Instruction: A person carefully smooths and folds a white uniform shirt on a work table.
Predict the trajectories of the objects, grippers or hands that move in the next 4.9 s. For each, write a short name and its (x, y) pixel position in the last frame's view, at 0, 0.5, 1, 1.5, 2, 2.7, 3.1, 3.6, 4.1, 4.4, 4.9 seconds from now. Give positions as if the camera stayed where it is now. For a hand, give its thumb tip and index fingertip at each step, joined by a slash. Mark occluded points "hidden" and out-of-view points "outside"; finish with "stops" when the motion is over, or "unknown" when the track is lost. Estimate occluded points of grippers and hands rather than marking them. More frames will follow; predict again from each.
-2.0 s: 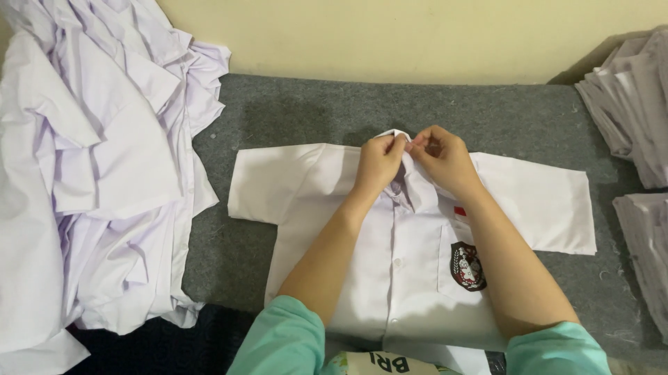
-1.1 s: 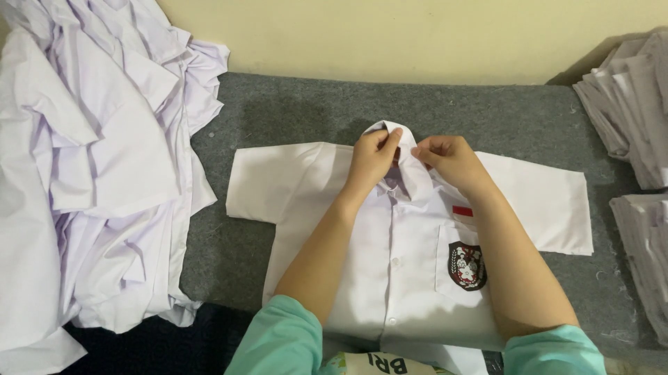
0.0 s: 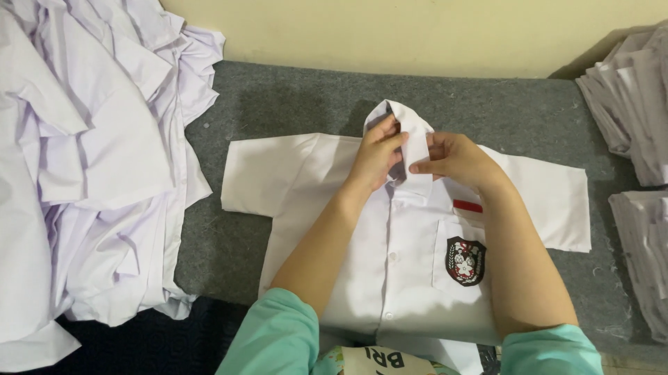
left hand: (412, 133)/(406, 108) (404, 144)/(403, 99) (386, 131)/(386, 111) (377, 134)/(402, 118) (381, 114)/(393, 111) (356, 119)/(353, 120) (367, 124)/(371, 110) (389, 142)/(385, 119) (372, 113)/(380, 104) (378, 119)/(383, 116) (387, 125)/(386, 117)
right hand: (410, 169)/(411, 153) (426, 130)/(436, 120) (397, 140)/(417, 115) (433, 131)/(422, 125) (435, 122)/(424, 116) (470, 136)/(468, 134) (463, 128)/(466, 124) (408, 140)/(420, 123) (455, 119)/(444, 125) (441, 119)/(430, 124) (440, 122)/(435, 125)

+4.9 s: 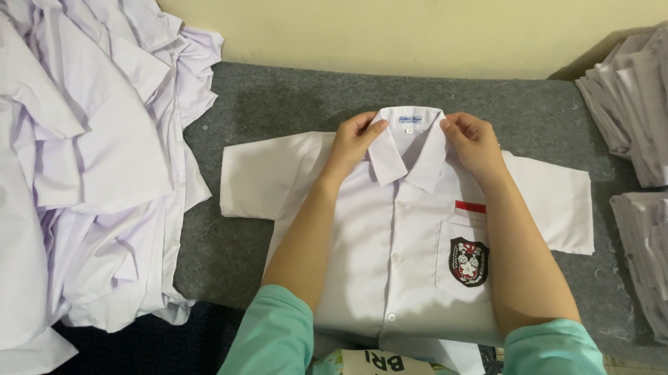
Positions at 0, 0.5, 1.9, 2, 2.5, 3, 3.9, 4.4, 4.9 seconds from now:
left hand: (387, 124)/(386, 117) (399, 123)/(396, 117) (363, 125)/(375, 121) (368, 125)/(378, 120) (384, 123)/(388, 118) (385, 116)/(386, 111) (392, 123)/(382, 123) (373, 111)/(383, 123) (380, 116)/(378, 124)
right hand: (440, 121)/(435, 124) (439, 125)/(445, 121) (457, 123)/(432, 123) (452, 127)/(431, 124) (429, 125)/(425, 129) (442, 117)/(436, 126) (439, 117)/(442, 133) stops

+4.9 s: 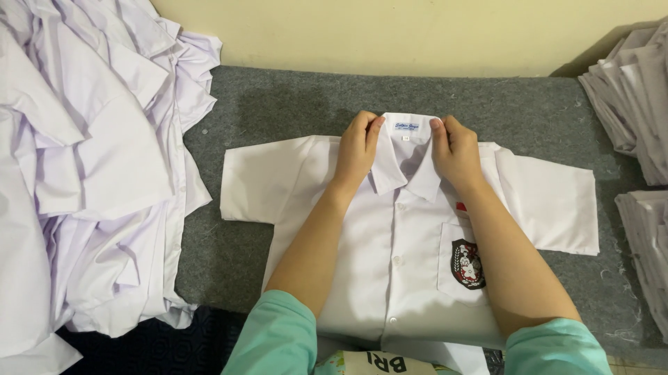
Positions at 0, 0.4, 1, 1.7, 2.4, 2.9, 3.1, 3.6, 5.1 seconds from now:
left hand: (380, 119)/(378, 127) (379, 118)/(384, 129) (386, 125)/(382, 128) (378, 125)/(384, 129) (383, 126)/(384, 134) (351, 136)/(354, 136) (350, 125)/(348, 124) (391, 140)/(389, 121) (394, 155)/(394, 130)
right hand: (437, 121)/(435, 137) (434, 128)/(435, 130) (438, 126)/(435, 130) (446, 125)/(439, 127) (448, 122)/(442, 132) (454, 139)/(454, 147) (467, 123)/(468, 126) (434, 132)/(441, 117) (404, 164)/(401, 150)

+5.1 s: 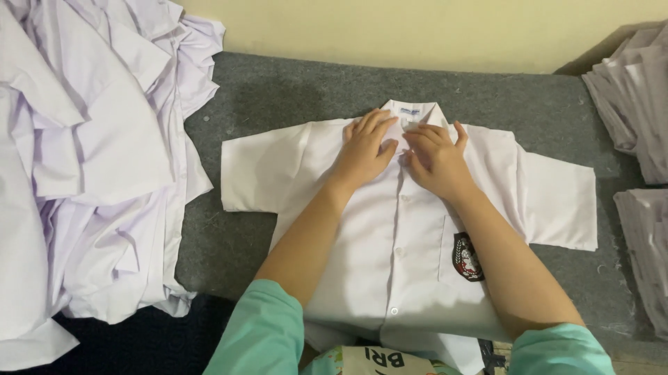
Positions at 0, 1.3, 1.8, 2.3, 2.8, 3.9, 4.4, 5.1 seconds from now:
left hand: (396, 145)/(396, 121) (340, 119)/(334, 121) (272, 131)/(278, 137) (272, 127)/(266, 136) (228, 139)/(216, 146) (433, 113)/(424, 118) (429, 115)/(422, 113) (433, 118)/(431, 105)
right hand: (407, 154)/(403, 141) (484, 130)/(494, 143) (536, 151)/(530, 162) (526, 150)/(535, 156) (573, 170)/(591, 180) (453, 147)/(461, 130) (459, 144)/(472, 122) (454, 146)/(464, 127)

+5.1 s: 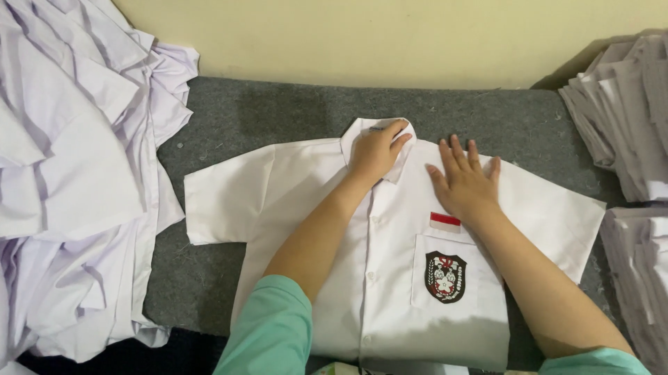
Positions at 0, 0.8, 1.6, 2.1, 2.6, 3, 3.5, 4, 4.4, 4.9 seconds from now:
left hand: (408, 136)/(406, 123) (408, 144)/(402, 126) (406, 136)/(402, 125) (419, 189)/(406, 155) (421, 196)/(404, 162) (352, 147)/(353, 124) (336, 131)/(338, 127) (339, 131)/(337, 133) (338, 134)/(338, 138) (348, 135)/(348, 132)
right hand: (430, 164)/(441, 144) (457, 157)/(468, 139) (443, 161)/(460, 142) (412, 158)/(415, 132) (394, 147)/(405, 126) (371, 147)/(390, 123) (346, 164)/(356, 135) (342, 159)/(347, 128) (354, 148)/(360, 121) (356, 145)/(355, 124)

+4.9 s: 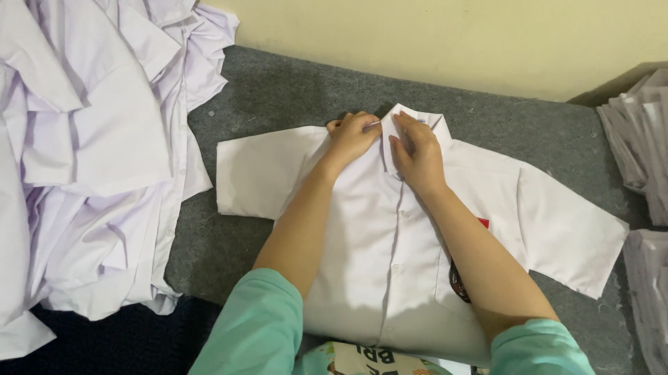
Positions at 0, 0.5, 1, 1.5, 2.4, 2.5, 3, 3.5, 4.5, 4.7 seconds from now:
left hand: (383, 126)/(382, 124) (380, 123)/(381, 124) (404, 145)/(398, 121) (395, 134)/(393, 118) (383, 129)/(379, 128) (384, 130)/(380, 127) (381, 125)/(383, 121) (383, 115)/(383, 117) (362, 125)/(352, 126) (353, 124)/(337, 133)
right hand: (394, 138)/(396, 116) (394, 144)/(397, 115) (434, 126)/(447, 108) (425, 124)/(444, 113) (396, 98)/(398, 110) (393, 103)/(399, 112) (397, 102)/(405, 106) (396, 105)/(404, 107) (385, 110)/(399, 111) (386, 111)/(400, 109)

